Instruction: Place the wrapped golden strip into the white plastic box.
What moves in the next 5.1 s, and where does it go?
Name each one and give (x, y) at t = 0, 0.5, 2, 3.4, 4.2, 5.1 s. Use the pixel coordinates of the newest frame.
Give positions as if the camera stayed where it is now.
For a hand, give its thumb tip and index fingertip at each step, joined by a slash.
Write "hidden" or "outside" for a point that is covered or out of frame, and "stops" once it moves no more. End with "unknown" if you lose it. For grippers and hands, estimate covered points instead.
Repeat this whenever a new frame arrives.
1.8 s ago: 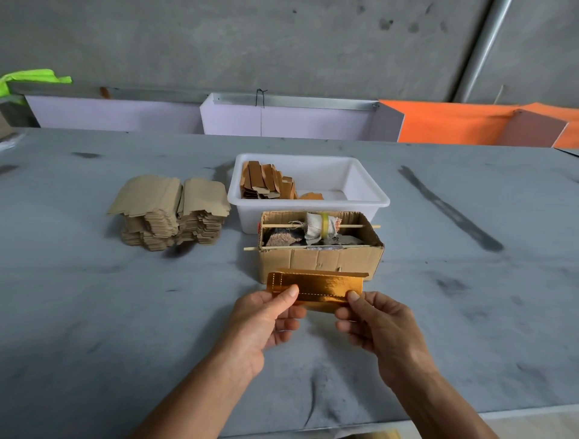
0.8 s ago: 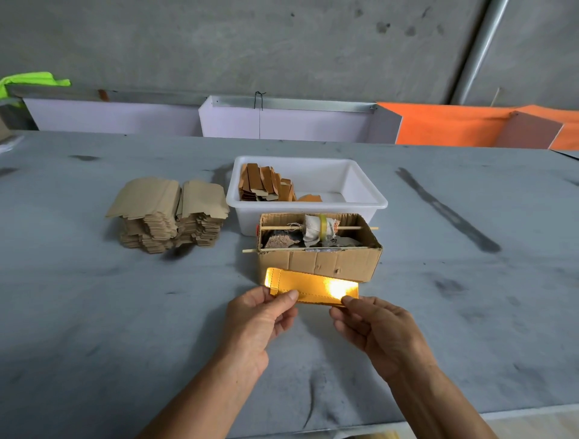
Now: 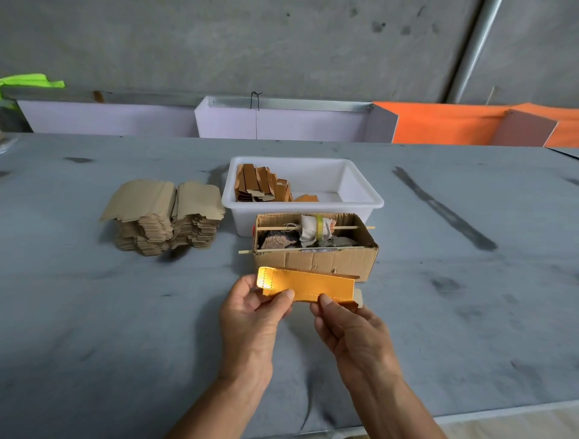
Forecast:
gold foil cardstock: (307, 286) (306, 286) (312, 304) (314, 301) (314, 300) (306, 287)
left hand: (292, 292)/(278, 279) (304, 296)/(291, 284) (303, 312)/(287, 294) (297, 306)/(290, 290) (298, 307)/(285, 292) (300, 290)/(300, 293)
right hand: (316, 300)/(319, 293) (318, 302)/(320, 294) (335, 327)/(342, 292) (318, 312)/(316, 312) (323, 303)/(326, 307) (322, 291)/(322, 296)

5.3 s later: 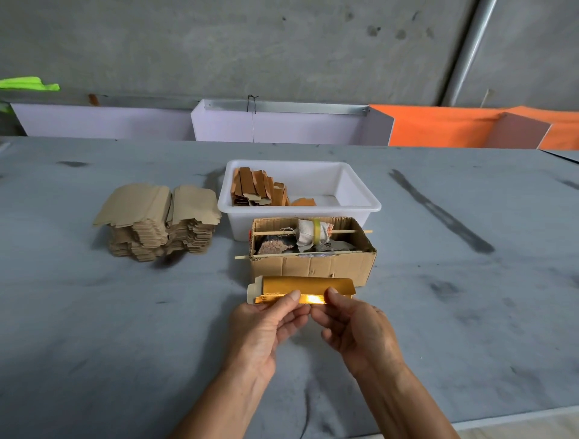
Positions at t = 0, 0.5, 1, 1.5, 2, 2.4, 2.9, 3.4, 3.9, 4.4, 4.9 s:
gold foil cardstock: (304, 291) (299, 275) (300, 274) (297, 275) (297, 275) (297, 277) (298, 277) (298, 277) (299, 278) stops
left hand: (299, 296)/(300, 297) (292, 280)/(290, 279) (294, 278)/(291, 272) (291, 277)/(291, 275) (292, 278)/(291, 275) (293, 279)/(291, 276) (294, 279)/(291, 275) stops
right hand: (321, 293)/(319, 298) (331, 279)/(327, 293) (338, 231)/(335, 231) (329, 242)/(332, 241) (322, 251)/(330, 243) (319, 253)/(328, 245) (325, 255)/(329, 248) (320, 250)/(328, 241) (314, 251)/(324, 242) (323, 245)/(329, 239) (332, 252)/(332, 243)

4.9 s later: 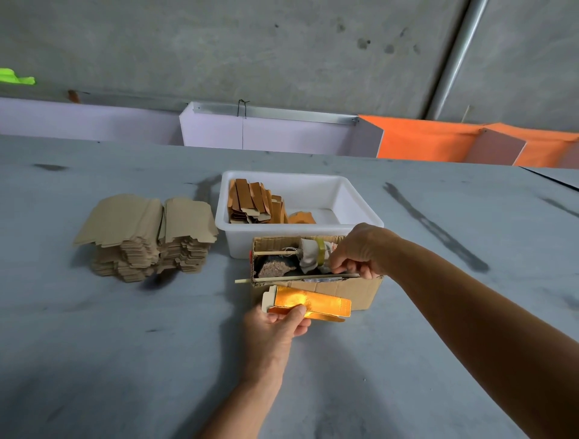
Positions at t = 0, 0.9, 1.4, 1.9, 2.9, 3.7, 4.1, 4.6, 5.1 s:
gold foil cardstock: (308, 303) (311, 301) (309, 301) (308, 301) (308, 304) (306, 307) (307, 315) (310, 321) (308, 323)
left hand: (302, 307)/(300, 302) (303, 303)/(298, 298) (304, 302)/(299, 300) (304, 301)/(297, 301) (307, 306)/(302, 301) (304, 311)/(301, 309) (305, 319)/(302, 319) (310, 326)/(308, 324) (310, 329)/(305, 326)
right hand: (338, 275)/(339, 266) (326, 273)/(336, 264) (325, 282)/(350, 268) (323, 289)/(347, 276) (329, 296)/(347, 286) (328, 303)/(343, 303) (317, 324)/(334, 319) (315, 338)/(316, 328) (311, 341)/(312, 327)

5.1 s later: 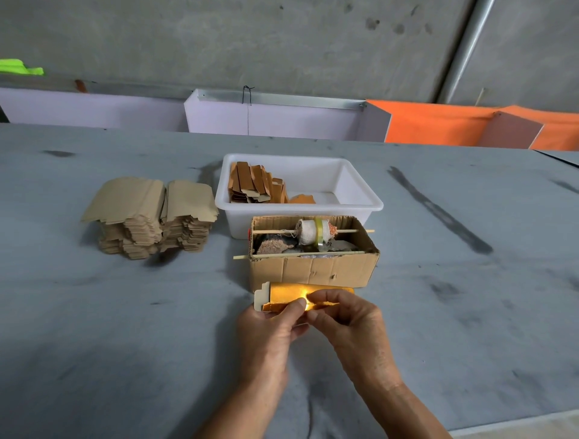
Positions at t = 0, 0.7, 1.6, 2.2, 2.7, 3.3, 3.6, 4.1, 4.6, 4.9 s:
gold foil cardstock: (303, 296) (300, 293) (297, 292) (301, 285) (306, 289) (313, 298) (327, 294) (321, 297) (313, 292) (306, 290)
left hand: (305, 302)/(300, 300) (304, 298)/(303, 299) (304, 291)/(293, 288) (302, 282)/(285, 286) (303, 286)/(288, 284) (317, 295)/(308, 296) (322, 311)/(317, 302) (315, 309)/(311, 303) (291, 292)/(286, 295) (274, 285)/(272, 287)
right hand: (305, 313)/(305, 299) (304, 311)/(303, 295) (300, 308)/(300, 275) (301, 309)/(334, 258) (299, 309)/(348, 256) (313, 300)/(361, 263) (320, 297)/(349, 275) (314, 299)/(326, 302) (318, 294)/(324, 296) (326, 283)/(326, 291)

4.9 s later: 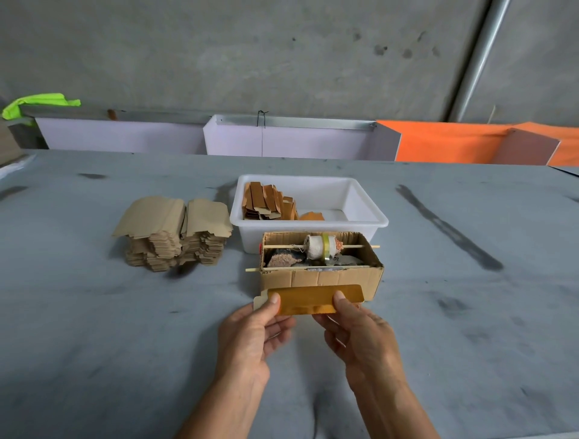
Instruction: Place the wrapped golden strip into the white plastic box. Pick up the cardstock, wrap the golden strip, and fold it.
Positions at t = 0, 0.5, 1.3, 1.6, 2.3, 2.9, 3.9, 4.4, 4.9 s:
gold foil cardstock: (311, 300) (313, 285) (285, 199) (273, 182) (253, 188) (250, 191) stops
left hand: (282, 296)/(281, 297) (280, 280)/(274, 282) (269, 214)/(264, 213) (261, 194)/(261, 194) (258, 193)/(253, 196) (251, 200)/(251, 205) (188, 217)/(195, 208) (171, 228)/(177, 213) (172, 226)/(179, 212)
right hand: (331, 295)/(331, 301) (338, 274)/(340, 281) (280, 205)/(283, 206) (278, 190)/(276, 187) (264, 190)/(261, 190) (259, 192)/(254, 196) (211, 222)/(209, 205) (194, 226)/(199, 230) (199, 226)/(204, 227)

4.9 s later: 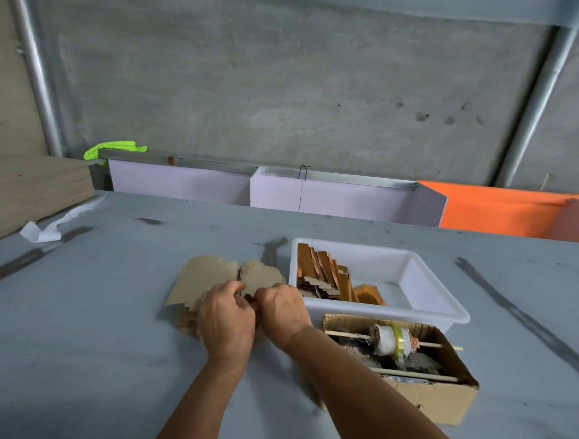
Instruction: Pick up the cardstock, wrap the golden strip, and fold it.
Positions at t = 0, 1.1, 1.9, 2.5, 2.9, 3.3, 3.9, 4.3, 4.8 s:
gold foil cardstock with brown back: (261, 281) (409, 422) outside outside outside outside outside outside outside
left hand: (232, 299)/(239, 282) (362, 383)/(367, 378) outside outside outside outside outside outside outside/(369, 418)
right hand: (256, 300)/(261, 299) (436, 393)/(433, 395) outside outside outside outside outside outside outside

